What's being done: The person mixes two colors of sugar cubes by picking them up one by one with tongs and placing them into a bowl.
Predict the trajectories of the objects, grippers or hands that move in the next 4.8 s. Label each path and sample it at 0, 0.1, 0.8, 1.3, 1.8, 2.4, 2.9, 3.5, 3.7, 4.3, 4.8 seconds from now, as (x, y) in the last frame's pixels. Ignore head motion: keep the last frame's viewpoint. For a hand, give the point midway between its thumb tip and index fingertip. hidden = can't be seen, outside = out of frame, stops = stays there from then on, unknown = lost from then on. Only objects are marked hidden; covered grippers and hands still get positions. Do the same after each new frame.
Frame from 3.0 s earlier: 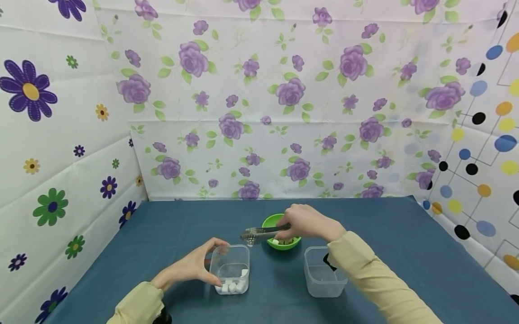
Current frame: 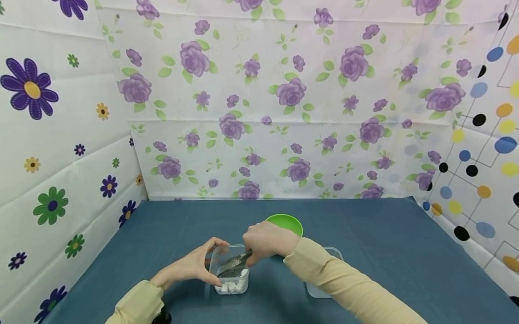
metal tongs: (235, 265) (235, 265) (234, 267) (236, 260) (253, 237) (283, 223) (285, 223) (281, 223) (276, 224) (249, 244) (237, 260)
white sugar cube: hidden hidden hidden (227, 272) (236, 249) (270, 228) (272, 230) (273, 235) stops
right hand: (248, 261) (247, 261) (247, 261) (250, 257) (265, 238) (291, 226) (290, 226) (288, 226) (286, 229) (263, 244) (251, 258)

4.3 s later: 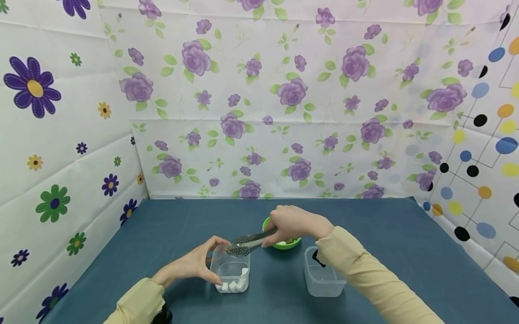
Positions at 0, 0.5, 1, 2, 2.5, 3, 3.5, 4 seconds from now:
metal tongs: (250, 243) (238, 259) (236, 263) (235, 263) (233, 265) (240, 250) (258, 229) (286, 216)
white sugar cube: (225, 286) (225, 286) (225, 286) (225, 278) (225, 273) (225, 260) (242, 238) (272, 221)
right hand: (263, 243) (252, 257) (247, 261) (248, 259) (248, 256) (252, 249) (271, 232) (292, 219)

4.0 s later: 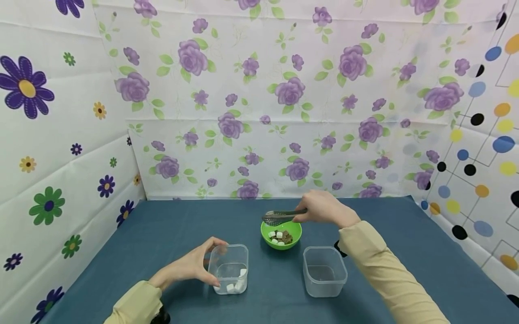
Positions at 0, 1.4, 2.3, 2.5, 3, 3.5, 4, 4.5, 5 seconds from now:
metal tongs: (284, 216) (276, 223) (245, 251) (240, 258) (233, 263) (230, 264) stops
right hand: (290, 219) (284, 225) (257, 251) (252, 255) (245, 258) (240, 258) (239, 257) (239, 260) (229, 259)

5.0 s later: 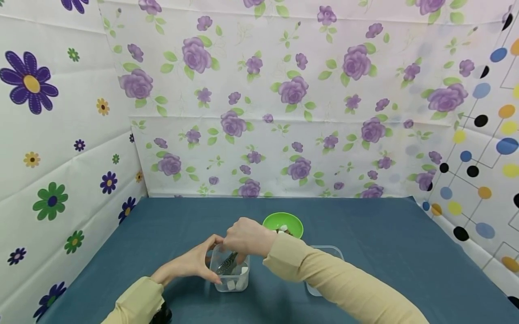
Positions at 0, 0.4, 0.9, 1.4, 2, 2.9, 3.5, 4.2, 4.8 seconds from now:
metal tongs: (229, 264) (231, 263) (238, 257) (247, 246) (285, 221) (292, 219) (277, 220) (249, 244) (238, 259)
white sugar cube: hidden (220, 273) (223, 266) (224, 254) (263, 221) (276, 233) (276, 233) hidden hidden
right hand: (231, 257) (241, 255) (250, 250) (257, 245) (292, 221) (299, 222) (286, 227) (262, 245) (253, 255)

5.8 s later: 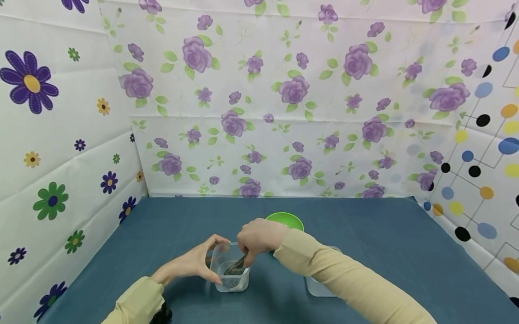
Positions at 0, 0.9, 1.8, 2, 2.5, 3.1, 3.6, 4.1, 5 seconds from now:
metal tongs: (237, 267) (235, 267) (254, 239) (266, 232) (286, 222) (291, 224) (279, 225) (249, 243) (238, 264)
white sugar cube: hidden (228, 274) (243, 253) (254, 245) (277, 232) (281, 236) (281, 236) hidden hidden
right hand: (248, 258) (248, 257) (269, 237) (280, 230) (297, 223) (300, 224) (289, 225) (262, 240) (250, 257)

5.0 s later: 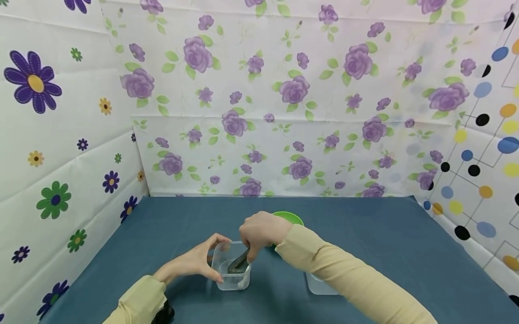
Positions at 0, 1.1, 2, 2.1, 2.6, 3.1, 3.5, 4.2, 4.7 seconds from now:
metal tongs: (239, 263) (239, 268) (238, 260) (239, 258) (245, 248) (261, 229) (285, 220) (300, 220) (296, 220)
white sugar cube: (242, 283) hidden (227, 271) (227, 269) (230, 258) (247, 238) (271, 224) (283, 232) (283, 232)
right hand: (252, 255) (247, 261) (253, 254) (253, 253) (258, 247) (277, 232) (291, 224) (313, 225) (305, 223)

